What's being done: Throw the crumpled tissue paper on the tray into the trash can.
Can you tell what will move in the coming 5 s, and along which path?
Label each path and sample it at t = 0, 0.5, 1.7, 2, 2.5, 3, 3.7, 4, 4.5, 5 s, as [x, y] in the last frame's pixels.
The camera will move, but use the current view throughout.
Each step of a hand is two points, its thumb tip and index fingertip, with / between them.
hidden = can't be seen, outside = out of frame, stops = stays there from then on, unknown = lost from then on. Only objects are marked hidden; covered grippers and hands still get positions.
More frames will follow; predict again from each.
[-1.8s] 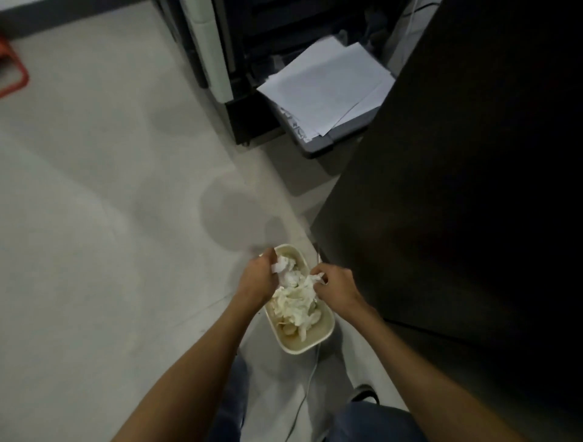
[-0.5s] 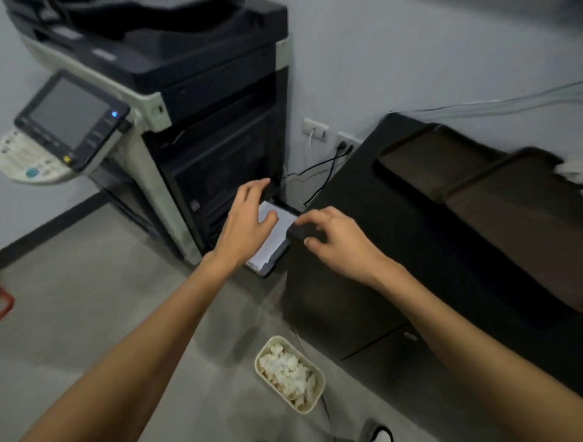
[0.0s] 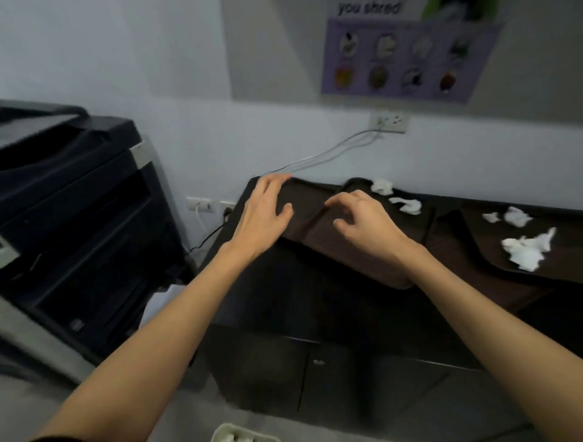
crumpled white tissue: [407, 206] [407, 206] [402, 197] [393, 203] [373, 204] [356, 200] [282, 234] [211, 295] [184, 398] outside
crumpled white tissue: [382, 187] [382, 187] [382, 187] [382, 187] [377, 189] [380, 194] [312, 228] [253, 300] [222, 398] [256, 432]
left hand: [288, 205]/[289, 176] [411, 186]/[411, 165] [406, 189]/[396, 189] [400, 191]/[402, 194] [377, 203]/[383, 203] [365, 200]/[362, 193] [290, 238]/[289, 229] [214, 297]/[214, 291] [188, 399]/[175, 401] outside
right hand: [338, 221]/[325, 204] [457, 198]/[445, 189] [406, 194]/[405, 188] [403, 202]/[397, 193] [392, 191]/[377, 185] [385, 191]/[382, 187] [310, 227]/[304, 219] [246, 305]/[240, 293] [215, 404]/[208, 396] [252, 439]/[248, 435]

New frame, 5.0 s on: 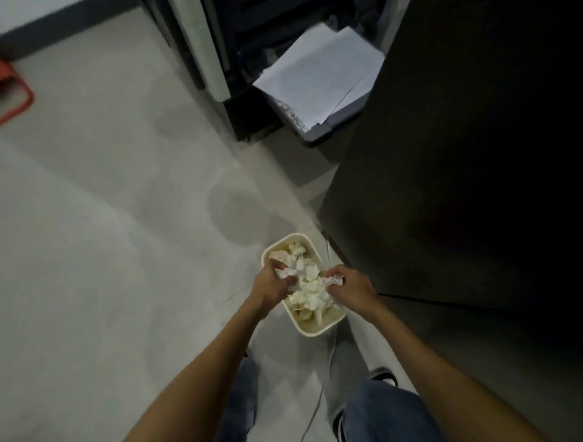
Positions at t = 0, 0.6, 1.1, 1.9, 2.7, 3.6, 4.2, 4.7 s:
left hand: [295, 276]/[285, 270] [294, 297]/[287, 287] [289, 230]/[292, 195] unknown
right hand: [328, 287]/[325, 277] [331, 309]/[329, 295] [340, 265]/[335, 228] unknown

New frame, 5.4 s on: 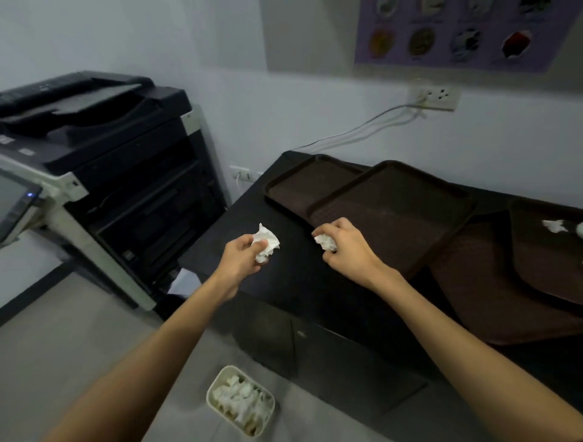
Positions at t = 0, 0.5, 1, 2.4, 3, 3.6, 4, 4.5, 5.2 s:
crumpled white tissue: [265, 243] [159, 317] [211, 367] hidden hidden hidden hidden hidden hidden
crumpled white tissue: [325, 242] [211, 312] [235, 377] hidden hidden hidden hidden hidden hidden
crumpled white tissue: outside outside outside outside outside outside [551, 229] [524, 220] [522, 220]
small white tissue scrap: [554, 226] [554, 226] [554, 226] [554, 226] [554, 226] [554, 226] [551, 224] [546, 221] [540, 209]
left hand: [265, 242]/[269, 242] [174, 319]/[175, 318] [216, 372]/[216, 370] [158, 286]/[148, 276] [341, 193]/[332, 180] [543, 239]/[535, 221] [566, 220]/[551, 215] [531, 204]/[530, 206] [553, 201]/[547, 207]
right hand: [327, 254]/[314, 233] [212, 318]/[200, 305] [233, 382]/[230, 372] [182, 304]/[180, 280] [391, 219]/[391, 196] outside [568, 225]/[570, 220] [559, 212]/[558, 204] [552, 206]/[546, 198]

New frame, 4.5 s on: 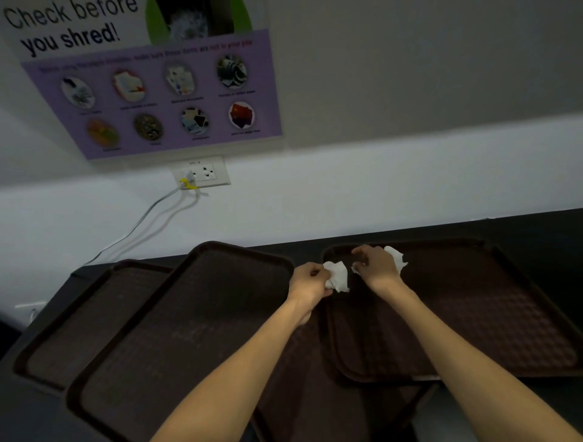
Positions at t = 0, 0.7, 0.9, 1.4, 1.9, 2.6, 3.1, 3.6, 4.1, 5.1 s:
crumpled white tissue: [336, 276] [337, 279] [336, 280] [314, 292] [276, 302] outside outside outside outside hidden
small white tissue scrap: [356, 267] [340, 266] hidden hidden hidden hidden hidden hidden hidden hidden
crumpled white tissue: [396, 261] [396, 261] [396, 261] [385, 263] [342, 265] [169, 392] outside outside outside hidden
left hand: [327, 269]/[329, 268] [340, 262]/[341, 265] [339, 268]/[340, 269] [321, 277]/[322, 281] [291, 277]/[295, 281] [89, 415]/[111, 406] outside outside outside outside
right hand: [357, 261]/[354, 250] [342, 266]/[335, 260] [346, 265]/[347, 255] [386, 281]/[377, 274] [335, 270]/[329, 262] [149, 424]/[129, 418] outside outside outside outside

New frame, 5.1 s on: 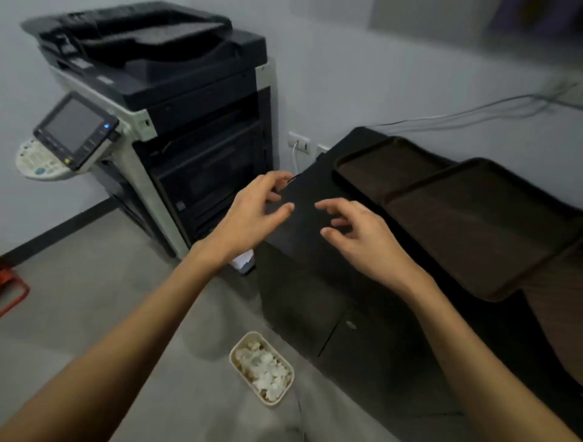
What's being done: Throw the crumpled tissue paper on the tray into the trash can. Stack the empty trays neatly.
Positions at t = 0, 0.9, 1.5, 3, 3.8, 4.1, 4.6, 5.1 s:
small curled white tissue piece: outside outside outside [276, 281] [256, 358] hidden hidden hidden
left hand: [293, 205]/[293, 176] outside outside [280, 289]/[273, 274] [257, 363]/[257, 354] [264, 373]/[262, 362] [264, 375]/[262, 361] [258, 356]/[257, 340]
right hand: [322, 229]/[313, 204] outside outside [302, 276]/[293, 267] [287, 353]/[281, 350] [286, 360]/[283, 358] [288, 361]/[284, 358] [290, 349]/[283, 345]

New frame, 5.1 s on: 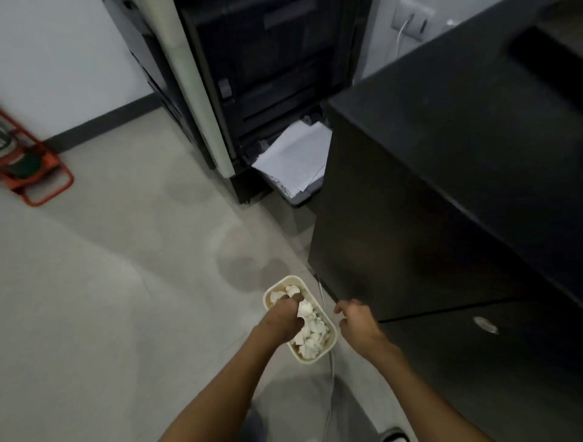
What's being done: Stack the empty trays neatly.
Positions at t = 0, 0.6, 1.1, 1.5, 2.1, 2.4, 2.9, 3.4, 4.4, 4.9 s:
left hand: [302, 318]/[302, 295] [576, 140]/outside unknown
right hand: [347, 318]/[336, 310] outside unknown

